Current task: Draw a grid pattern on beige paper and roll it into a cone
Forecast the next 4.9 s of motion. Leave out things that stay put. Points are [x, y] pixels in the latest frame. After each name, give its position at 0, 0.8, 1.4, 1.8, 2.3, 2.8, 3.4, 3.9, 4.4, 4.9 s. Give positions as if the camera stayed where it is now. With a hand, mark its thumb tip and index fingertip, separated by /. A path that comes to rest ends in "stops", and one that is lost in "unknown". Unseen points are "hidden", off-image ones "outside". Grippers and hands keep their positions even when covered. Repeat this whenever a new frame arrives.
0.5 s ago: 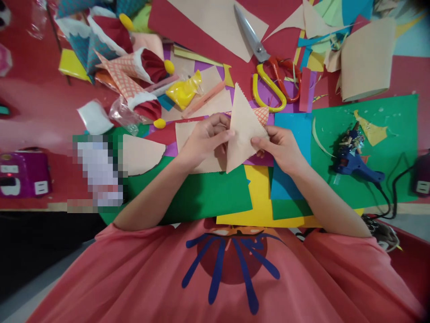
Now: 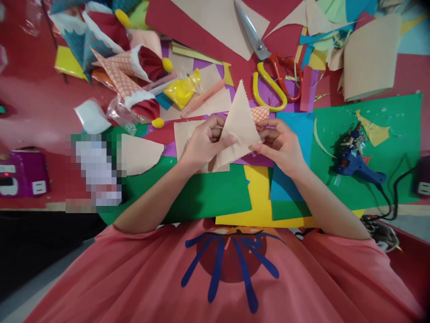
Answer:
beige fan-shaped paper piece: [239, 129] [239, 129] [245, 130] [240, 148] [239, 150] [239, 149] [255, 143] [247, 159] [257, 146] [255, 140]
left hand: [242, 140]/[227, 133] [241, 133]/[225, 132] [239, 137]/[230, 131] [234, 132]/[231, 132] [232, 135]/[228, 137] [237, 136]/[229, 131] [247, 145]/[236, 140] [247, 152]/[239, 153] [252, 150]/[241, 149] [249, 143]/[240, 142]
right hand: [250, 147]/[257, 127] [250, 148]/[252, 134] [260, 138]/[262, 133] [267, 137]/[256, 137] [271, 142]/[257, 147] [273, 140]/[261, 132] [249, 145]/[249, 142] [240, 164]/[245, 165] [248, 149]/[249, 146] [250, 146]/[248, 137]

